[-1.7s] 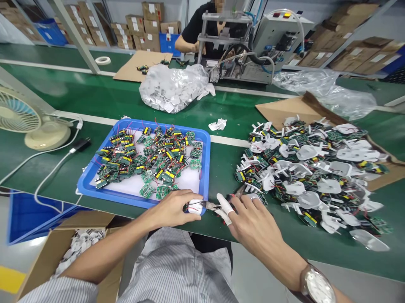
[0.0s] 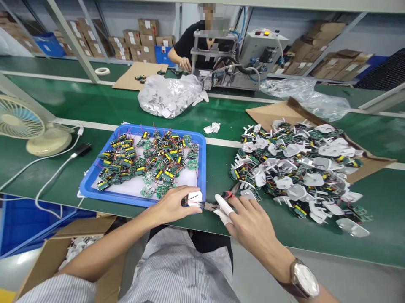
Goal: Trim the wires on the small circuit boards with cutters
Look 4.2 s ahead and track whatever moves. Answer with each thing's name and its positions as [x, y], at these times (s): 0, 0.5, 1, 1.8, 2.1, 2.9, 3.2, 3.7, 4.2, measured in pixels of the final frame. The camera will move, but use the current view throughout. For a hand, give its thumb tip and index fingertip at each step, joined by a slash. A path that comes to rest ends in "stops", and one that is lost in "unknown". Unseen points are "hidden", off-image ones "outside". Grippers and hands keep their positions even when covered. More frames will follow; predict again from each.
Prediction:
metal wire cutters: [213, 207] [213, 207] [216, 203] stops
left hand: [201, 209]/[201, 190] [198, 205]/[202, 191] [199, 199]/[204, 183] stops
right hand: [230, 211]/[219, 200] [228, 212]/[226, 209] [234, 210]/[224, 195] [228, 207]/[225, 201] [228, 207]/[226, 208] [226, 204]/[223, 194] [228, 207]/[225, 199] [232, 210]/[225, 204] [229, 207]/[227, 206]

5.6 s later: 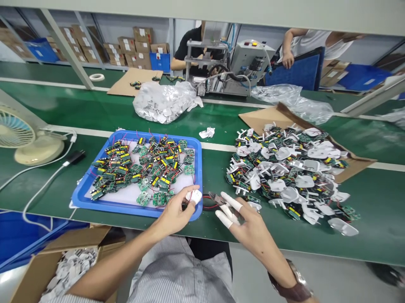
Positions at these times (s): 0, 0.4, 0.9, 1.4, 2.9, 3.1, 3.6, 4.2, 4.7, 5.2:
metal wire cutters: [221, 201] [217, 201] [212, 200] [211, 200] [208, 199] [208, 200] [207, 196] [209, 199] [208, 199] [226, 199]
circuit board with white plug cover: [194, 198] [195, 197] [198, 199] [198, 196] [198, 200] [198, 201] [198, 199] [197, 197] [196, 195] [179, 171]
left hand: [194, 201]/[197, 186] [196, 203]/[197, 184] [195, 201]/[198, 185] [196, 195]/[198, 182] [194, 199]/[200, 188] [194, 198]/[201, 189] [195, 196]/[201, 191] [195, 195]/[198, 184] [194, 195]/[200, 185] [177, 173]/[181, 165]
right hand: [222, 208]/[221, 190] [225, 207]/[224, 192] [229, 207]/[223, 206] [228, 204]/[226, 211] [222, 202]/[221, 202] [221, 202]/[221, 202] [212, 201]/[205, 195] [225, 201]/[224, 204] [217, 201]/[216, 204] [233, 205]/[229, 188]

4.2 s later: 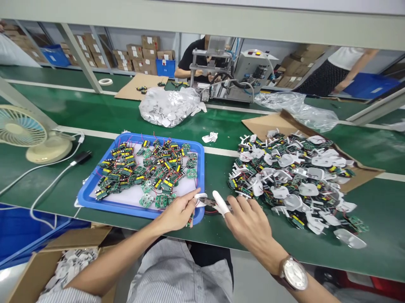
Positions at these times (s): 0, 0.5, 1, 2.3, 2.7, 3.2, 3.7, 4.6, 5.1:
metal wire cutters: [211, 203] [210, 203] [228, 204] [231, 227] [233, 228] [229, 225] [246, 222] [232, 193] [241, 198]
circuit board with white plug cover: [199, 200] [198, 199] [182, 174] [217, 134] hidden hidden hidden hidden hidden
circuit board with white plug cover: hidden hidden hidden hidden [241, 157] [253, 146] [204, 147] [209, 208] [213, 205]
left hand: [197, 199]/[201, 188] [197, 198]/[202, 189] [180, 176]/[184, 168] [222, 135]/[220, 132] [244, 160]/[243, 155] [260, 143]/[252, 144] [211, 136]/[204, 143] [212, 203]/[210, 201] [209, 211]/[210, 191]
right hand: [227, 205]/[226, 209] [219, 206]/[218, 208] [235, 210]/[231, 193] [238, 228]/[236, 215] [242, 232]/[238, 216] [234, 230]/[235, 217] [248, 231]/[249, 214] [217, 218]/[215, 206] [226, 210]/[221, 201]

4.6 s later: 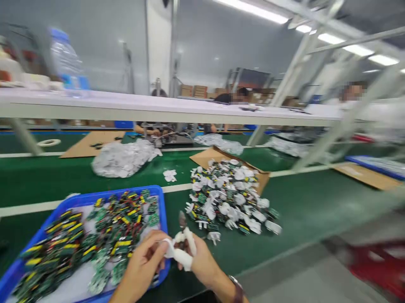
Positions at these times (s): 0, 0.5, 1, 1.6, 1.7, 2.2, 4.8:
metal wire cutters: [184, 224] [191, 226] [188, 223] [184, 226] [186, 223] [185, 233] [177, 245]
circuit board with white plug cover: [167, 247] [172, 244] [171, 245] [174, 257] [175, 254] [170, 262] [153, 251]
left hand: [167, 241]/[169, 240] [169, 252]/[168, 230] [168, 245]/[167, 234] [168, 248]/[177, 249] [170, 249]/[178, 249] [171, 258]/[165, 251] [154, 252]/[155, 234]
right hand: [172, 254]/[174, 244] [179, 242]/[179, 236] [175, 246]/[177, 236] [173, 263]/[174, 243] [175, 256]/[176, 238] [173, 278]/[170, 245] [188, 249]/[186, 247]

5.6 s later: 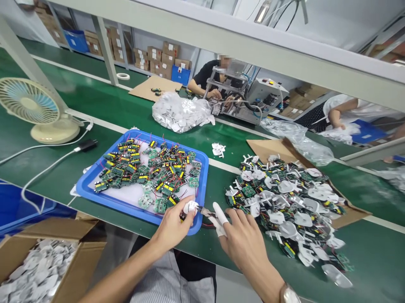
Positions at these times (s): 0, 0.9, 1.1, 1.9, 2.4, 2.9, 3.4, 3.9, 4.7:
left hand: [192, 210]/[194, 197] [191, 211]/[197, 198] [192, 210]/[195, 199] [192, 209]/[194, 197] [194, 211]/[195, 199] [195, 214]/[198, 204] [199, 211]/[198, 208] [201, 214]/[201, 205] [199, 216]/[200, 201]
right hand: [225, 226]/[220, 223] [223, 228]/[220, 230] [223, 226]/[218, 225] [225, 220]/[216, 205] [222, 222]/[215, 210] [226, 226]/[223, 227] [216, 220]/[210, 206] [225, 223]/[219, 215] [219, 217]/[220, 225]

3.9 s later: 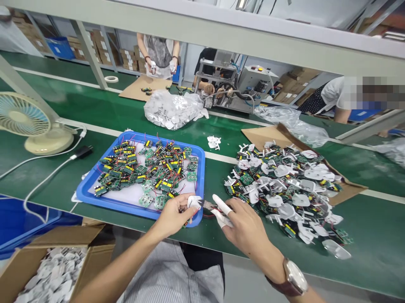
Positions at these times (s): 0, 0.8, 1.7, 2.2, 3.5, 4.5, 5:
metal wire cutters: [210, 206] [203, 203] [203, 201] [224, 217] hidden [247, 234] [231, 211]
circuit board with white plug cover: [194, 203] [192, 201] [189, 192] [160, 163] [219, 139] hidden hidden
circuit board with white plug cover: hidden hidden hidden hidden hidden [239, 185] [229, 193]
left hand: [200, 206]/[200, 198] [198, 208]/[199, 194] [192, 211]/[191, 181] [164, 169]/[165, 154] [224, 136]/[223, 133] [246, 193]/[248, 177] unknown
right hand: [224, 212]/[218, 205] [218, 207]/[220, 214] [217, 212]/[209, 205] [236, 223]/[230, 217] unknown

